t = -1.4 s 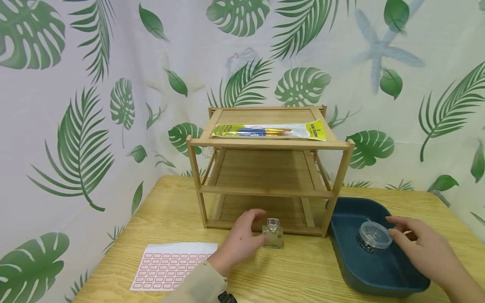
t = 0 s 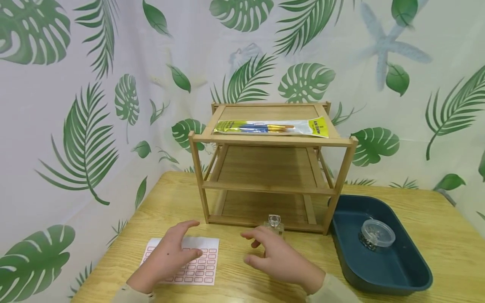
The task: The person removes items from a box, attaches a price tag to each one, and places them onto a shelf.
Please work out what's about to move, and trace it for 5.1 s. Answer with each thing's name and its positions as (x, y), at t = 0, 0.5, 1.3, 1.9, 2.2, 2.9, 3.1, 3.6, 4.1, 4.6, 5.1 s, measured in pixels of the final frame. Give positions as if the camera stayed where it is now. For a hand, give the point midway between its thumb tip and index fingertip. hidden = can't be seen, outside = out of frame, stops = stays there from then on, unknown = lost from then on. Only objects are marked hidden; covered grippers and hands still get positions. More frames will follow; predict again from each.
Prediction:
sheet of red-bordered price labels: (191, 264) (191, 264) (182, 260) (184, 265) (192, 265) (239, 256) (256, 250) (285, 254) (287, 267) stops
left hand: (212, 228) (186, 237) (180, 243) (183, 243) (189, 239) (223, 229) (236, 222) (264, 221) (283, 232) stops
right hand: (249, 238) (224, 243) (220, 248) (227, 251) (233, 252) (279, 243) (294, 239) (319, 228) (290, 239) (279, 238) (280, 238)

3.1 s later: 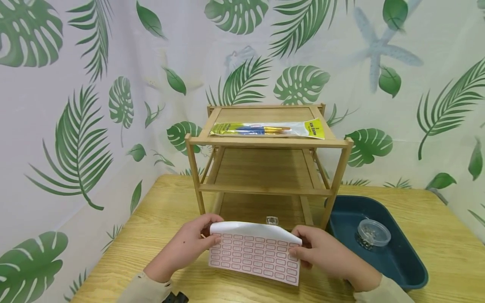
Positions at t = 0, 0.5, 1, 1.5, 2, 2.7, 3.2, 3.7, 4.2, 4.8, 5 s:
sheet of red-bordered price labels: (255, 252) (285, 254) (290, 266) (288, 268) (286, 267) (286, 268) (286, 262) (278, 271) (236, 264) (196, 257) (195, 257)
small red-bordered price label: hidden hidden hidden (272, 245) (271, 243) (273, 245) (278, 242) (291, 231) (294, 229) (292, 233) (291, 234)
left hand: (233, 225) (262, 223) (281, 233) (281, 233) (279, 234) (279, 234) (272, 230) (252, 234) (218, 231) (187, 229) (186, 229)
right hand: (292, 240) (317, 229) (288, 240) (277, 239) (278, 239) (279, 241) (287, 235) (297, 224) (300, 222) (296, 226) (295, 226)

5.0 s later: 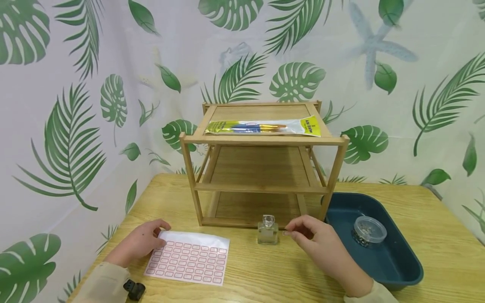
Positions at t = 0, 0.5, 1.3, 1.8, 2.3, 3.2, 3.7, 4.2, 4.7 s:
sheet of red-bordered price labels: (189, 258) (176, 253) stops
small red-bordered price label: (287, 232) (284, 234) (271, 240) (268, 240) (269, 239) (266, 237) stops
left hand: (182, 229) (194, 220) (248, 217) (271, 221) (272, 221) (270, 223) (271, 222) (269, 220) (247, 199)
right hand: (291, 225) (291, 226) (279, 233) (278, 232) (279, 230) (275, 223) stops

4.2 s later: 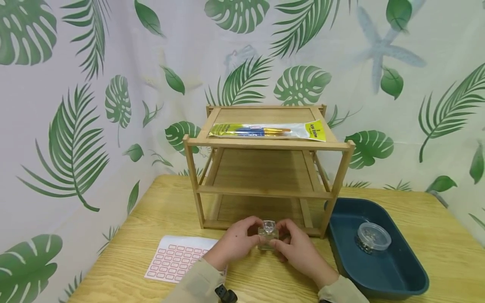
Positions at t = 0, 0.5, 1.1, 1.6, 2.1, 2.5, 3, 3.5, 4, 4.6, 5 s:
clear glass perfume bottle: (268, 236) (267, 237) (268, 236) (267, 238) (263, 230) (262, 203) (261, 175) stops
small red-bordered price label: (266, 242) (267, 243) (267, 241) (267, 243) (262, 235) (261, 206) (259, 177) stops
left hand: (271, 224) (250, 203) (203, 169) (206, 170) (206, 171) (206, 171) (206, 171) (206, 171) (206, 171) (206, 175) (207, 185)
right hand: (277, 228) (277, 227) (277, 228) (277, 229) (273, 220) (273, 196) (273, 171) (271, 168) (275, 170) (288, 183) (313, 192)

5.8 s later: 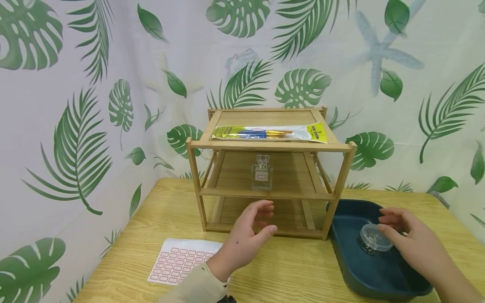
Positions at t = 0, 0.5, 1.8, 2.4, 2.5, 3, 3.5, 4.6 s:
round clear plastic tub of metal pins: (374, 239) (374, 239) (381, 243) (382, 252) (384, 253) (374, 246) (349, 250) (280, 253)
left hand: (280, 208) (324, 223) (384, 239) (385, 246) (385, 246) (375, 238) (350, 241) (288, 242)
right hand: (373, 212) (397, 218) (399, 229) stops

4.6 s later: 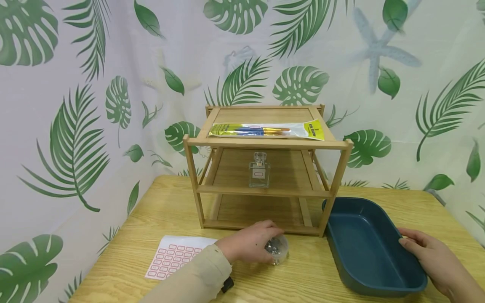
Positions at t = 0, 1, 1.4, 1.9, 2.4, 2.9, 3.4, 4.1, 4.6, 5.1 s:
sheet of red-bordered price labels: (179, 256) (179, 256) (179, 256) (179, 256) (179, 256) (179, 256) (188, 264) (188, 266) (186, 269) (193, 258)
left hand: (285, 238) (274, 229) (253, 225) (223, 227) (199, 228) (185, 230) (182, 236) (185, 240) (185, 239) (193, 232)
right hand: (393, 225) (391, 212) (344, 213) (298, 217) (257, 228) (233, 239) (228, 242) (229, 248) (228, 249) (239, 239)

